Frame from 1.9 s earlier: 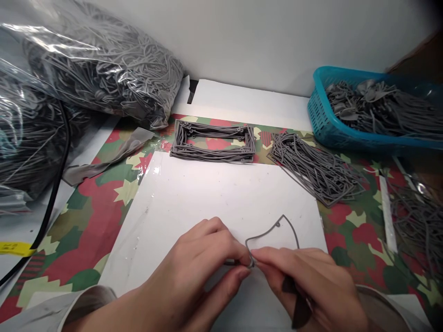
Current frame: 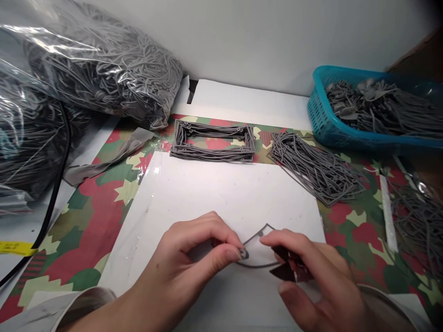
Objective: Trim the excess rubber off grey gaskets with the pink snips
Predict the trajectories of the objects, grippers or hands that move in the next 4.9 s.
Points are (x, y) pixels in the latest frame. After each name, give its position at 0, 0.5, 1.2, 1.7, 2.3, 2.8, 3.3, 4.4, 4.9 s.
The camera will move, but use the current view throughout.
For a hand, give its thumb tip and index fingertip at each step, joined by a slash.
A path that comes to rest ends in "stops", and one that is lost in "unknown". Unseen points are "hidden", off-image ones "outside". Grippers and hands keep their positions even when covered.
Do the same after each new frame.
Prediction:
pink snips: (289, 266) (271, 269) (269, 268) (267, 266) (266, 265) (265, 264) stops
left hand: (239, 243)/(241, 262) (241, 245)/(239, 266) (242, 249)/(241, 265) (242, 247)/(240, 269) (238, 250)/(239, 271) (238, 249)/(241, 268) (237, 249)/(239, 269) (236, 245)/(236, 268) (236, 245)/(238, 265)
right hand: (279, 280)/(264, 252) (267, 278)/(257, 258) (258, 300)/(252, 257) (259, 267)/(252, 251) (259, 268)/(254, 249) (258, 267)/(255, 250) (258, 265)/(255, 251) stops

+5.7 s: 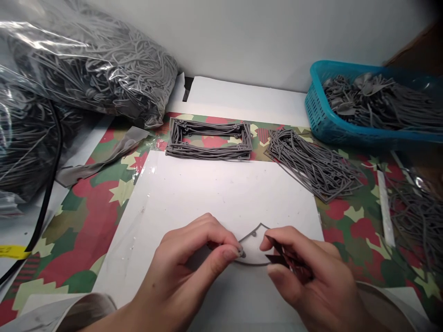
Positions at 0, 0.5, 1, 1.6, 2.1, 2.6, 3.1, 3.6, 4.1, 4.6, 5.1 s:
pink snips: (286, 259) (293, 262) (292, 260) (292, 259) (294, 260) (285, 248) (269, 262) (265, 262) stops
left hand: (233, 244)/(239, 263) (239, 258)/(255, 266) (242, 267)/(256, 267) (234, 257)/(254, 269) (236, 260)/(255, 268) (233, 257)/(251, 271) (229, 252)/(249, 264) (230, 253)/(250, 263) (227, 255)/(247, 267) (227, 258)/(247, 271) (237, 253)/(248, 277)
right hand: (260, 264)/(262, 255) (245, 274)/(251, 276) (244, 270)/(252, 272) (244, 268)/(249, 269) (246, 274)/(253, 275) (275, 243)/(255, 250) (266, 264)/(255, 254) (261, 262)/(252, 252) (260, 262)/(252, 250) (258, 263)/(251, 250) (260, 266)/(250, 257)

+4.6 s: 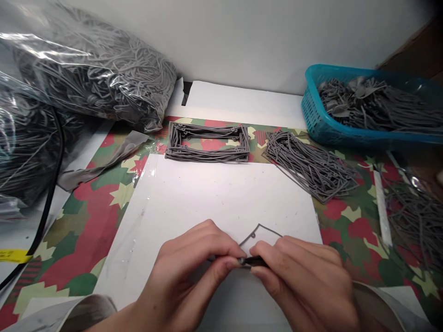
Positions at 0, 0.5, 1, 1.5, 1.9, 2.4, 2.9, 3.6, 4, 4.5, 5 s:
left hand: (226, 259)/(245, 271) (235, 254)/(246, 277) (235, 252)/(245, 274) (236, 258)/(248, 279) (233, 251)/(246, 275) (232, 257)/(249, 277) (231, 259)/(246, 282) (234, 257)/(244, 286) (230, 253)/(241, 274) (232, 251)/(243, 265) (230, 251)/(241, 269)
right hand: (256, 263)/(248, 251) (257, 266)/(247, 258) (257, 268)/(247, 262) (258, 264)/(249, 256) (261, 264)/(250, 256) (260, 268)/(250, 258) (258, 268)/(249, 260) (259, 265)/(250, 261) (264, 270)/(256, 261) (260, 266)/(250, 259) (258, 265)/(249, 260)

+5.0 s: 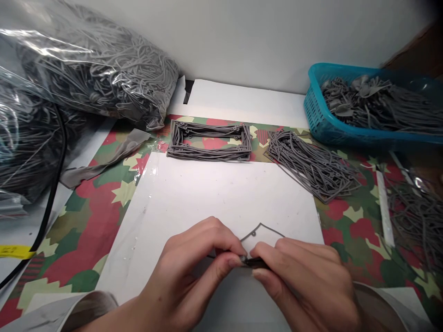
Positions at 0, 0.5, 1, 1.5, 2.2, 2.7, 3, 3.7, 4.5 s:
pink snips: (263, 264) (262, 266) (268, 264) (263, 269) (263, 271) (261, 274) (262, 275) (262, 276) (260, 282)
left hand: (232, 250)/(243, 268) (231, 253)/(241, 268) (236, 251)/(244, 272) (237, 255)/(243, 281) (243, 259)/(243, 290) (245, 266)/(250, 295) (246, 263)/(246, 296) (246, 262)/(249, 291) (251, 275)/(246, 306)
right hand: (260, 264)/(251, 259) (261, 270)/(253, 265) (267, 265)/(260, 268) (262, 269)/(252, 270) (260, 275)/(253, 268) (258, 273)/(254, 272) (258, 280)/(254, 277) (259, 280)/(254, 274) (259, 285)/(255, 278)

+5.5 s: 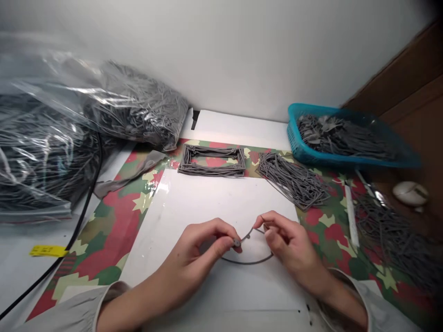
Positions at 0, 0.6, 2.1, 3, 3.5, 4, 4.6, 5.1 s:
grey rubber gasket: (247, 246) (230, 209) (225, 213) (226, 214) (227, 198) (222, 207) stops
pink snips: (274, 232) (264, 192) (262, 209) (262, 211) (283, 221) (283, 212) (277, 213) (261, 213)
left hand: (233, 238)/(239, 251) (204, 188)/(203, 179) (191, 199)/(195, 196) (191, 198)/(192, 200) (187, 207)/(189, 210) (181, 193)/(173, 213) (173, 196)/(171, 211) (193, 203)/(192, 204)
right hand: (259, 232)/(253, 234) (249, 191)/(251, 184) (266, 206)/(254, 198) (261, 205)/(253, 202) (268, 210)/(265, 211) (271, 200)/(264, 205) (268, 202)/(260, 203) (259, 206)/(251, 205)

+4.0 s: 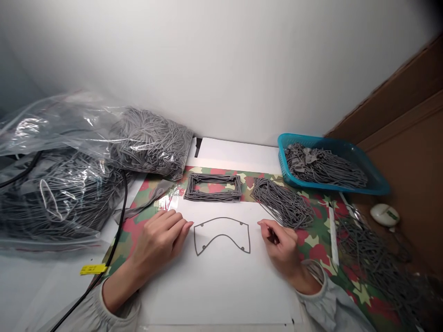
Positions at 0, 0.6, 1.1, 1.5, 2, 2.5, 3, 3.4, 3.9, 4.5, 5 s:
grey rubber gasket: (222, 231) (222, 231) (223, 231) (223, 235) (224, 230) (218, 204) (215, 177) (217, 183) (217, 185) hidden hidden
pink snips: (273, 236) (268, 237) (256, 235) (262, 245) (267, 246) (267, 211) (249, 175) (242, 176) (241, 176) (286, 166) (263, 179)
left hand: (189, 221)/(182, 238) (182, 223)/(180, 236) (198, 228)/(197, 228) (192, 227)/(197, 231) (189, 227)/(198, 228) (182, 196)/(189, 194) (193, 170)/(192, 168) (199, 172)/(195, 168) (198, 179)/(193, 174) (179, 185)/(194, 172) (177, 205)/(193, 197)
right hand: (263, 225)/(257, 229) (260, 227)/(254, 227) (254, 229)/(247, 227) (254, 232)/(251, 235) (259, 238)/(257, 234) (252, 206)/(253, 209) (237, 167)/(236, 168) (231, 173)/(234, 172) (232, 174)/(235, 173) (269, 166)/(271, 167) (256, 181)/(257, 179)

